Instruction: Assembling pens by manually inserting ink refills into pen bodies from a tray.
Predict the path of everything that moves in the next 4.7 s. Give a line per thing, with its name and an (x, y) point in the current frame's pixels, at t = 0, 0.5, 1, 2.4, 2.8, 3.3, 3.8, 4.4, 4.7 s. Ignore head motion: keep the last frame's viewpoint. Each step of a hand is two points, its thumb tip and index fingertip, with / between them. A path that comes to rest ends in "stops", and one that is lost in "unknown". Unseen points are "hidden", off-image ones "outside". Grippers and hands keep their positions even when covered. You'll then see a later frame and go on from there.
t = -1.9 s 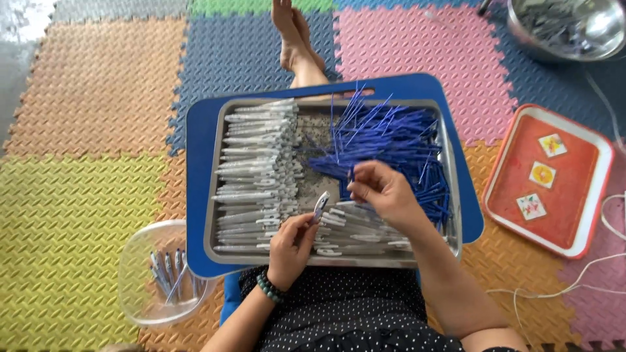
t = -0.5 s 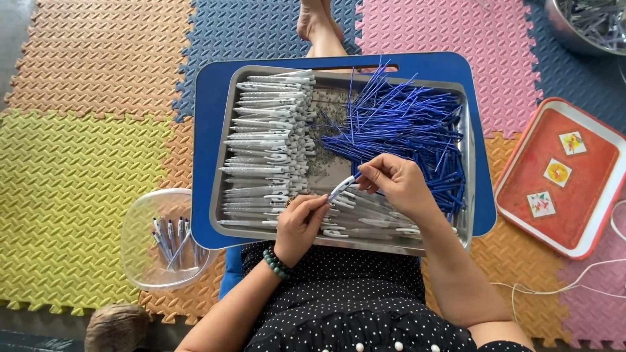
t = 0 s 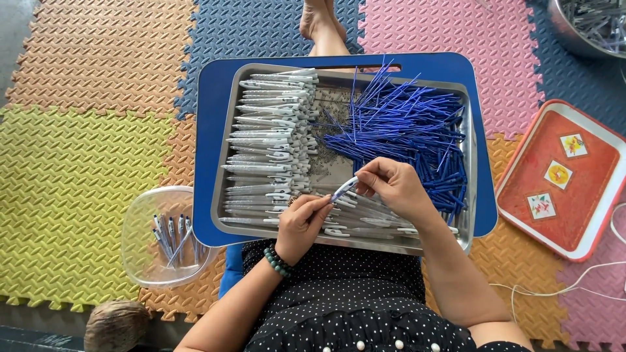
white and clear pen body: (337, 194) (327, 192) (155, 170) hidden hidden hidden hidden hidden hidden
white and clear pen body: hidden hidden hidden (350, 177) (347, 184) (329, 182) (333, 180) (347, 189) (347, 189)
left hand: (330, 204)/(331, 197) (320, 200)/(323, 193) (171, 187)/(167, 181) (341, 190)/(350, 178) (339, 197)/(347, 185) (329, 195)/(333, 182) (330, 197)/(331, 180) (339, 203)/(344, 187) (338, 203)/(343, 188)
right hand: (361, 173)/(359, 179) (359, 161)/(359, 160) (351, 170)/(356, 169) (383, 158)/(391, 149) (368, 171)/(366, 167) (370, 171)/(376, 171) (377, 161)/(378, 159) (386, 158)/(382, 157) (377, 166)/(365, 160)

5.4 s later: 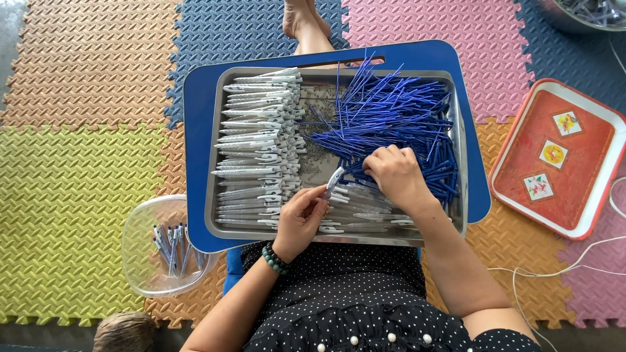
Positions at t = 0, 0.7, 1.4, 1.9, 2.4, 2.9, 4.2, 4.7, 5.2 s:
white and clear pen body: (331, 187) (336, 188) (339, 191) (340, 191) (340, 191) (338, 190) (140, 178) (132, 250) (176, 243)
left hand: (324, 200)/(327, 185) (327, 204)/(331, 188) (329, 204)/(333, 193) (330, 205)/(332, 195) (330, 204)/(332, 195) (332, 205)/(332, 196) (153, 196)/(148, 183) (143, 242)/(131, 239) (248, 177)/(251, 177)
right hand: (365, 170)/(368, 166) (366, 165)/(366, 155) (370, 162)/(367, 159) (363, 170)/(363, 173) (358, 174)/(358, 179) (355, 172)/(358, 185) (332, 180)/(335, 179) (349, 172)/(352, 166) (374, 186)/(375, 181)

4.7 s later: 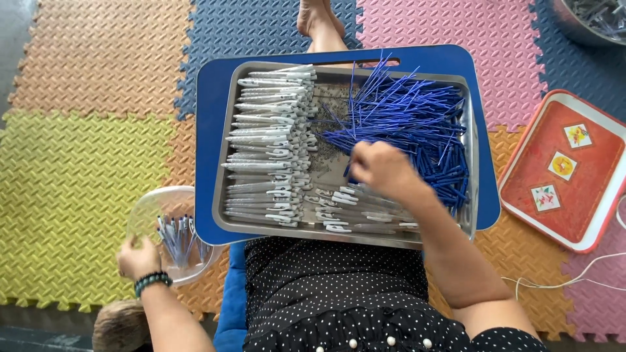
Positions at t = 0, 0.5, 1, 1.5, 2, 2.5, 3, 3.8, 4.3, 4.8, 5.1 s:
white and clear pen body: (135, 240) (185, 233) (185, 233) (185, 233) (185, 233) (185, 233) (185, 233) (185, 233) hidden hidden hidden
white and clear pen body: hidden hidden (331, 173) (344, 189) (334, 190) (328, 186) (333, 184) stops
thin blue ink refill: hidden hidden hidden hidden hidden hidden (355, 116) (350, 159) hidden hidden hidden
pile of short blue pen plungers: (439, 175) (439, 175) (439, 175) (439, 175) (439, 175) (439, 175) (439, 175) (439, 175) (417, 174) (363, 146) (357, 155)
left hand: (146, 232)/(134, 228) (258, 171)/(262, 171) (333, 194)/(330, 173) (342, 205)/(345, 185) (335, 202)/(339, 186) (328, 199)/(329, 182) stops
right hand: (358, 170)/(361, 165) (382, 186)/(383, 181) (354, 190)/(349, 187) (357, 171)/(361, 161) (374, 149)/(373, 146) (346, 148)/(350, 147) (359, 134)/(360, 128) (366, 165)/(367, 131) (432, 205)/(435, 173) (371, 160)/(370, 123) (419, 179)/(425, 171)

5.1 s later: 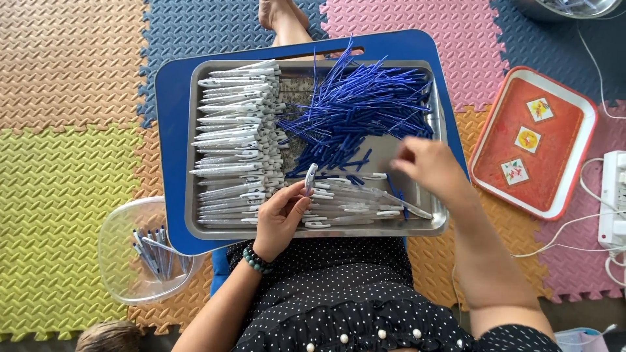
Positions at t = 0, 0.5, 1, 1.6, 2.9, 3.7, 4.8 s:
white and clear pen body: (308, 184) (309, 184) (312, 182) (316, 187) (318, 185) (320, 187) (106, 252)
short blue pen plunger: hidden hidden (358, 141) (336, 164) (332, 165) hidden hidden
left hand: (307, 199)/(305, 180) (309, 199)/(306, 180) (310, 198)/(308, 178) (311, 201)/(312, 183) (313, 203)/(314, 192) (315, 204)/(315, 194) (118, 257)/(107, 249)
right hand: (394, 168)/(398, 160) (377, 166)/(381, 161) (368, 144)/(372, 135) (348, 156)/(345, 148) (334, 161)/(334, 160) (334, 165)/(333, 165) (395, 190)/(398, 187)

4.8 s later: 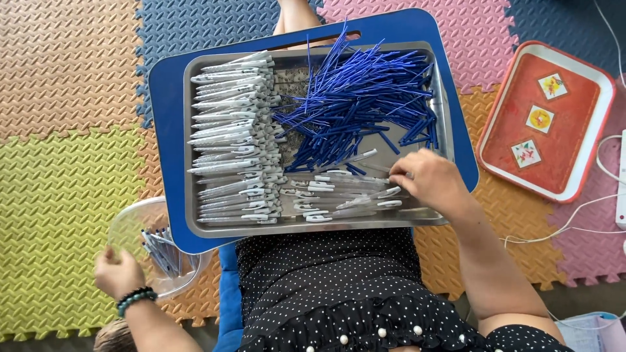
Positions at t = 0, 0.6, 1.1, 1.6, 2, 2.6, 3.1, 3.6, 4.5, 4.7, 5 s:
white and clear pen body: hidden hidden hidden hidden (332, 175) (349, 153) (322, 170) (318, 166) (300, 163) stops
left hand: (122, 254)/(111, 246) (274, 185)/(285, 172) (262, 168)/(266, 158) (314, 192)/(323, 188) (321, 176)/(326, 176) (332, 171)/(337, 159) (321, 188)/(319, 171) (319, 187)/(313, 172) (312, 183)/(306, 172) stops
right hand: (393, 178)/(396, 176) (362, 165)/(359, 164) (342, 163)/(338, 172) (326, 127)/(329, 125) (323, 123)/(328, 120) (363, 115)/(362, 103) (344, 124)/(349, 121) (335, 137)/(335, 131) (317, 176)/(318, 168) (316, 179)/(317, 173) (320, 181)/(319, 180)

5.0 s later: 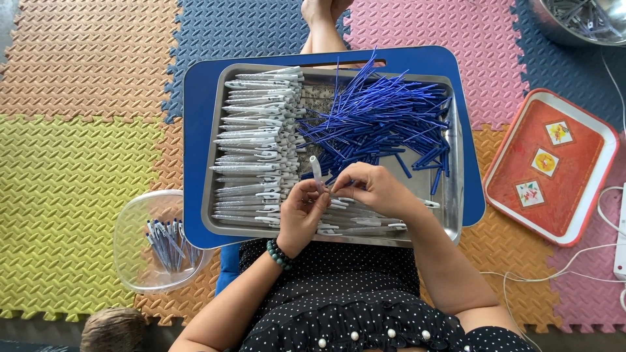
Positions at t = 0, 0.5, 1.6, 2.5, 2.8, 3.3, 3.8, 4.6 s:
white and clear pen body: (317, 176) (315, 174) (325, 182) (334, 182) (335, 183) (332, 182) (332, 178) (343, 184)
thin blue ink refill: hidden hidden hidden (368, 130) (355, 143) hidden hidden hidden
left hand: (327, 194)/(322, 184) (324, 193)/(319, 183) (323, 193)/(326, 179) (326, 195)/(331, 179) (327, 196)/(333, 179) (326, 195)/(331, 179) (326, 195)/(329, 179) (333, 201)/(339, 185)
right hand: (337, 193)/(336, 192) (336, 191)/(336, 188) (354, 140)/(354, 140) (356, 151)/(358, 141) (346, 166)/(347, 157) (373, 188)/(377, 187) (371, 189)/(374, 187) (372, 153)/(377, 141)

